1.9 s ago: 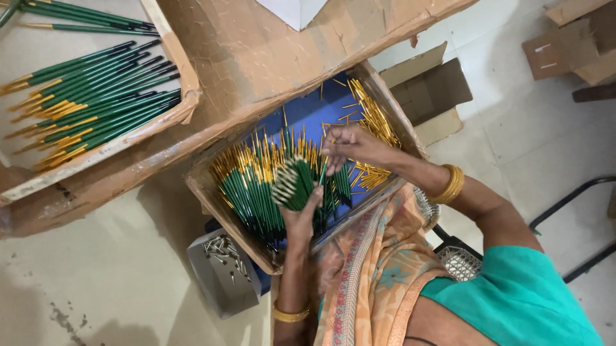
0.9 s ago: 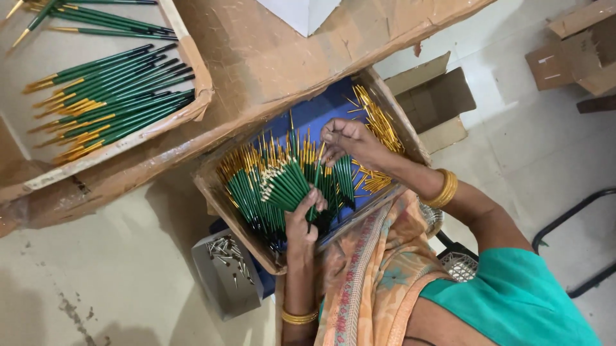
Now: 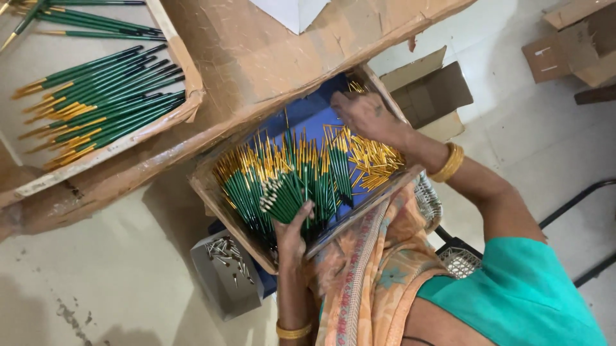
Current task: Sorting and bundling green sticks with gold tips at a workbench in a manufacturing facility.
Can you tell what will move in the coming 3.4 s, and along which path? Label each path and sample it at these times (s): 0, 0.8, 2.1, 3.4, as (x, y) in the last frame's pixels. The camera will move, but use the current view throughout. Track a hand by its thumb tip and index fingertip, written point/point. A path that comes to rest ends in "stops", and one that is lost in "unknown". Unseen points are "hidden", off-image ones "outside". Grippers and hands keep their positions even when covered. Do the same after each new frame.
bundle of green sticks: (284, 200) (296, 204) (282, 194) (275, 198)
right hand: (339, 115)/(337, 111) (335, 140)/(331, 125) (324, 140)/(322, 141) (316, 133)/(317, 131)

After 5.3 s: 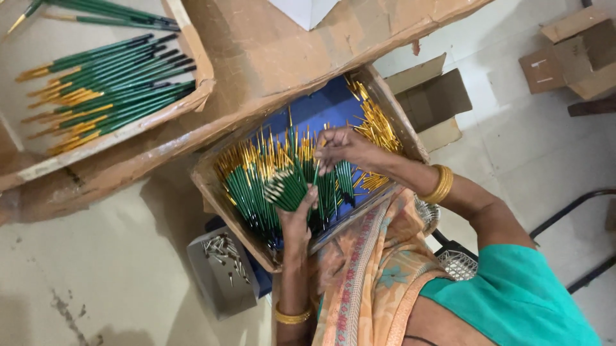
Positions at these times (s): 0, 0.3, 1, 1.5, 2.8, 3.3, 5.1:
bundle of green sticks: (289, 190) (289, 201) (280, 194) (291, 195) (286, 210) (285, 190) (287, 214)
left hand: (313, 191)/(307, 186) (305, 203)/(295, 201) (307, 196)/(306, 193) (313, 193)/(308, 191) (306, 211)/(298, 206) (310, 193)/(309, 188) (306, 212)/(301, 212)
right hand: (319, 152)/(319, 156) (339, 100)/(342, 92) (333, 119)/(334, 117) (330, 138)/(326, 132) (347, 112)/(344, 99) (324, 133)/(322, 138) (350, 91)/(350, 88)

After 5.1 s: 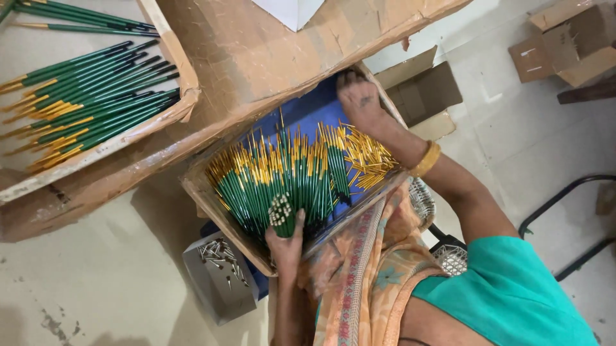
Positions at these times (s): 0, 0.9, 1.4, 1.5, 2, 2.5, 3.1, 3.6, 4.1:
bundle of green sticks: (282, 215) (280, 198) (283, 204) (292, 207) (273, 219) (261, 199) (271, 188) (264, 197) (257, 204)
left hand: (301, 213)/(296, 213) (305, 203)/(306, 200) (307, 202)/(303, 198) (306, 206)/(299, 201) (294, 218)/(286, 212) (290, 201)/(286, 197) (288, 188)/(280, 183) unknown
right hand: (344, 90)/(344, 86) (315, 151)/(314, 154) (315, 161)/(314, 165) (316, 158)/(316, 160) (342, 105)/(337, 93) (311, 154)/(308, 152) (309, 148)/(311, 152) (338, 99)/(340, 90) (339, 110)/(337, 101)

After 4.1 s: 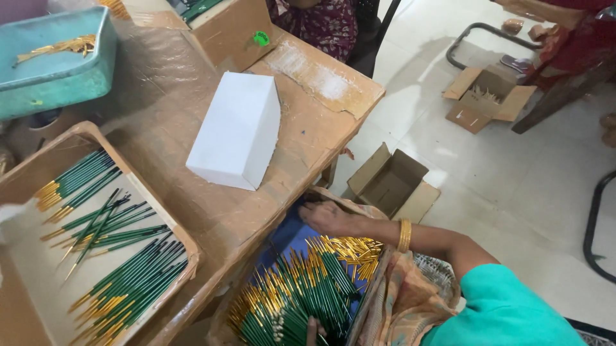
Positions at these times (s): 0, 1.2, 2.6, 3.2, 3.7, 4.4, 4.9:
bundle of green sticks: (292, 328) (301, 312) (316, 304) (300, 312) (296, 282) (310, 298) (289, 302)
left hand: (306, 325)/(302, 322) (318, 308)/(317, 306) (325, 297)/(322, 298) (318, 304)/(306, 314) (316, 278)/(315, 274) (324, 292)/(304, 306) (304, 299)/(300, 297)
right hand: (310, 217)/(306, 211) (319, 209)/(318, 207) (320, 252)/(322, 253) (321, 211)/(310, 199) (312, 232)/(310, 234) (326, 219)/(327, 216) (308, 233)/(310, 227)

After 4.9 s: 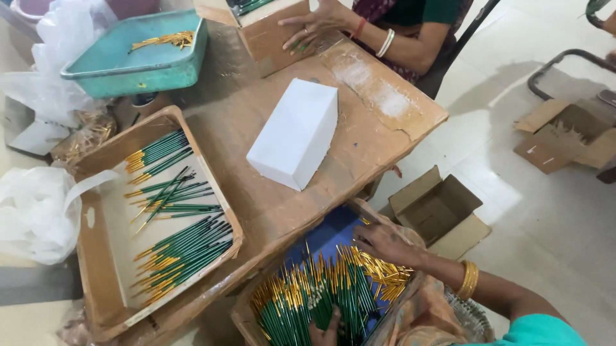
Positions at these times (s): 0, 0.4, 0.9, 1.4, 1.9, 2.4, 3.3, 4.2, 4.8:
bundle of green sticks: (321, 308) (317, 296) (321, 293) (345, 305) (320, 305) (329, 288) (326, 319) (339, 291) (321, 312)
left hand: (336, 308)/(332, 306) (341, 297)/(335, 292) (342, 294)/(345, 291) (353, 303)/(349, 304) (337, 301)/(334, 294) (351, 289)/(341, 289) (346, 318)/(344, 317) (356, 290)/(354, 287) (341, 309)/(342, 309)
right hand: (356, 244)/(359, 239) (346, 252)/(346, 256) (350, 245)/(351, 250) (366, 255)/(367, 253) (361, 215)/(356, 207) (348, 251)/(349, 254) (369, 220)/(361, 213) (355, 250)/(354, 254) (339, 234)/(336, 230)

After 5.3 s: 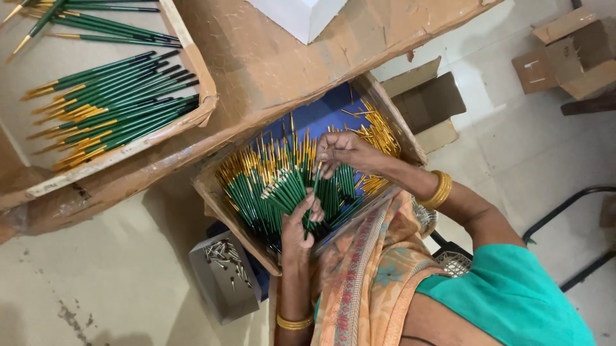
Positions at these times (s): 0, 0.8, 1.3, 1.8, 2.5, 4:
bundle of green sticks: (287, 192) (282, 202) (291, 191) (293, 210) (286, 192) (286, 193)
left hand: (310, 198)/(312, 191) (309, 202)/(306, 194) (313, 199)/(316, 192) (311, 210)/(308, 209) (311, 195)/(311, 186) (309, 198)/(310, 192)
right hand: (322, 153)/(320, 158) (332, 129)/(334, 124) (327, 152)/(326, 155) (340, 119)/(345, 108) (326, 139)/(324, 140) (332, 143)/(329, 142)

